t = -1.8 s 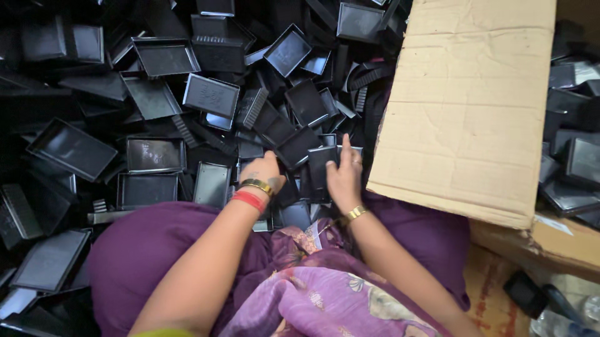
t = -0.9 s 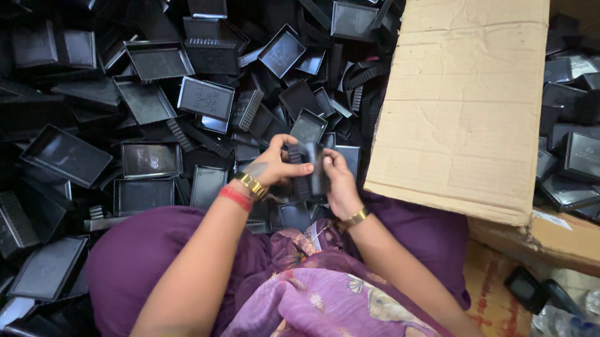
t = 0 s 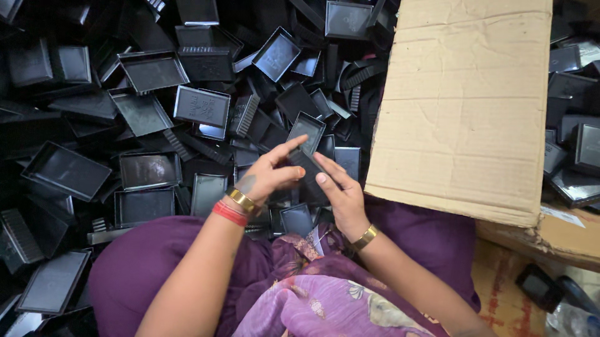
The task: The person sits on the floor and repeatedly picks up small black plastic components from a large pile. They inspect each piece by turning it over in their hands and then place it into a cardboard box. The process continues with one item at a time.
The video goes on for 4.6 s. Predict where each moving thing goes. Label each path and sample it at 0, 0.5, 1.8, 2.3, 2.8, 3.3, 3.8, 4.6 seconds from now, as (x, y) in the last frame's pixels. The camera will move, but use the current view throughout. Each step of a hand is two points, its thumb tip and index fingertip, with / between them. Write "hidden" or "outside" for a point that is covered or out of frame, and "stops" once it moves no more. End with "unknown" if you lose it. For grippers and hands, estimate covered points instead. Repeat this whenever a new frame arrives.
ribbed black plastic case half: hidden hidden (347, 146) (335, 150) (336, 154) (336, 150) (324, 148) (303, 173)
black plastic case half: hidden hidden hidden hidden hidden (311, 173) (296, 173) (303, 173)
left hand: (299, 171)/(303, 139) (265, 130)/(262, 132) (292, 168)/(294, 158) (267, 171)/(263, 170) (275, 175)/(274, 171) (296, 162)/(292, 148) (299, 162)/(292, 150) (285, 126)/(286, 145)
right hand: (320, 176)/(317, 157) (327, 173)/(328, 170) (343, 157)/(346, 146) (334, 161)/(334, 153) (339, 160)/(331, 157) (351, 157)/(325, 149) (327, 164)/(326, 144) (316, 181)/(314, 192)

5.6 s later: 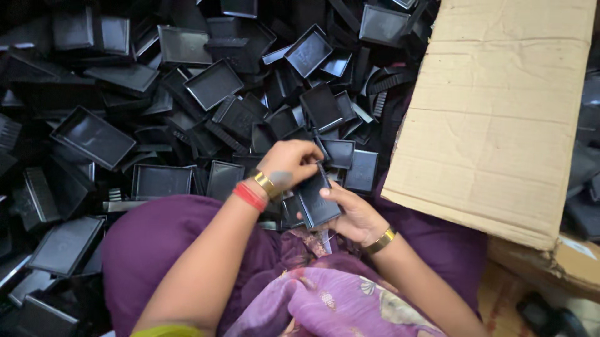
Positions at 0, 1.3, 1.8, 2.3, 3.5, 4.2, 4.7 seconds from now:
ribbed black plastic case half: (316, 197) (343, 155) (330, 154) (332, 161) hidden hidden hidden
black plastic case half: hidden (326, 176) (323, 159) (332, 161) hidden hidden hidden
black plastic case half: hidden hidden hidden hidden (335, 172) (326, 160) (322, 171)
left hand: (314, 168)/(318, 158) (333, 175)/(324, 143) (328, 159)/(308, 137) (298, 113)/(306, 133) (264, 123)/(265, 110) (328, 175)/(324, 131) (325, 148)/(312, 153)
right hand: (329, 188)/(313, 178) (354, 164)/(349, 144) (333, 174)/(339, 147) (358, 169)/(345, 178) (349, 162)/(330, 167) (340, 170)/(337, 151) (321, 186)/(323, 190)

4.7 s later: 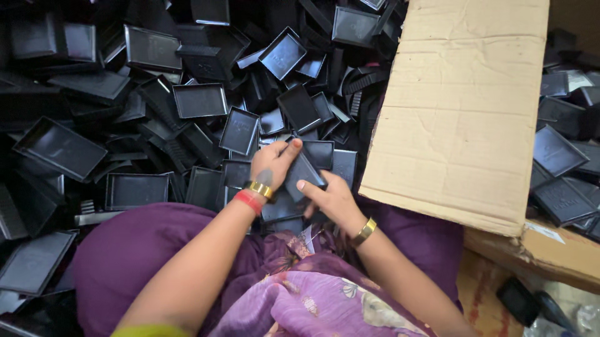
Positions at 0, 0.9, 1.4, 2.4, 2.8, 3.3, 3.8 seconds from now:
ribbed black plastic case half: hidden (335, 174) (341, 161) (296, 163) (312, 155) (297, 165) (285, 186)
black plastic case half: hidden hidden hidden (271, 164) (290, 170) (287, 161) (285, 186)
left hand: (303, 149)/(292, 154) (312, 169)/(313, 172) (281, 179)/(269, 175) (285, 168)/(270, 151) (289, 165)/(278, 144) (288, 164)/(276, 144) (283, 149)/(278, 153)
right hand: (301, 186)/(304, 190) (330, 172)/(323, 165) (327, 164)/(340, 150) (296, 177)/(302, 151) (316, 168)/(314, 146) (297, 183)/(306, 152) (286, 191)/(289, 170)

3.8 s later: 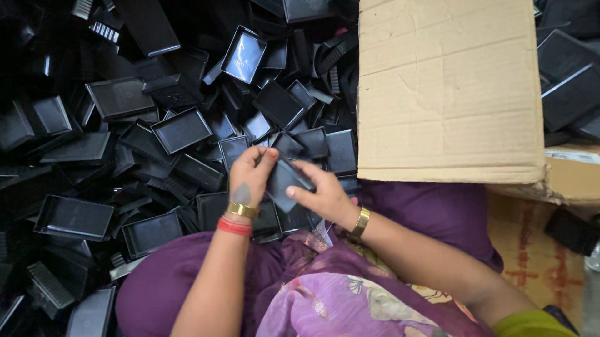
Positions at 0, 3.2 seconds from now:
black smartphone: (561, 318) outside
left hand: (275, 148)/(274, 153) (290, 188)/(264, 173)
right hand: (290, 190)/(288, 167) (500, 336)/outside

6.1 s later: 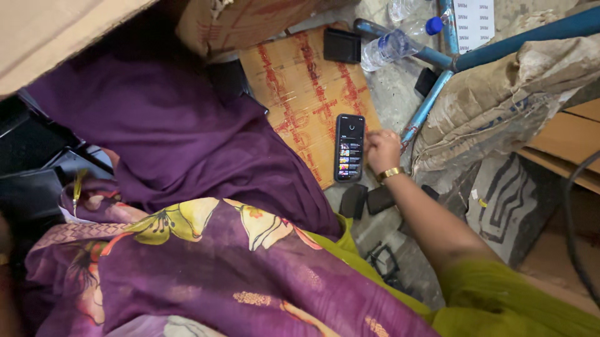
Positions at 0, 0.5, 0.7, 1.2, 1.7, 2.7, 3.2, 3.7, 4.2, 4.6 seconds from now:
large cardboard box with flap: (169, 28) (169, 28) (169, 28) (169, 28) outside outside outside stops
right hand: (370, 138)/(365, 136) (305, 139)/(298, 144) (283, 157)/(274, 164) (77, 175)/(53, 149) (41, 103)/outside outside outside outside outside outside

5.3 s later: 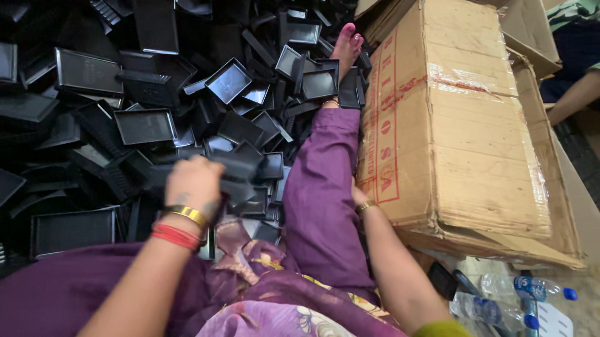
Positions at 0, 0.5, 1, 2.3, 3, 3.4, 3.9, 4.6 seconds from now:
large cardboard box with flap: (464, 136) (464, 136) (464, 136) (480, 139) (457, 146) stops
left hand: (211, 182)/(218, 174) (206, 166)/(186, 123) (214, 163)/(191, 121) (288, 232)/(286, 216) (288, 249)/(286, 238) (303, 238)/(303, 228) (277, 216)/(275, 204) (209, 153)/(211, 143)
right hand: (338, 165)/(329, 171) (311, 188)/(308, 189) (347, 229)/(344, 223) (554, 195)/(565, 180) (363, 243)/(363, 241) (355, 254)/(356, 247) (362, 272)/(363, 258) (405, 275)/(408, 261)

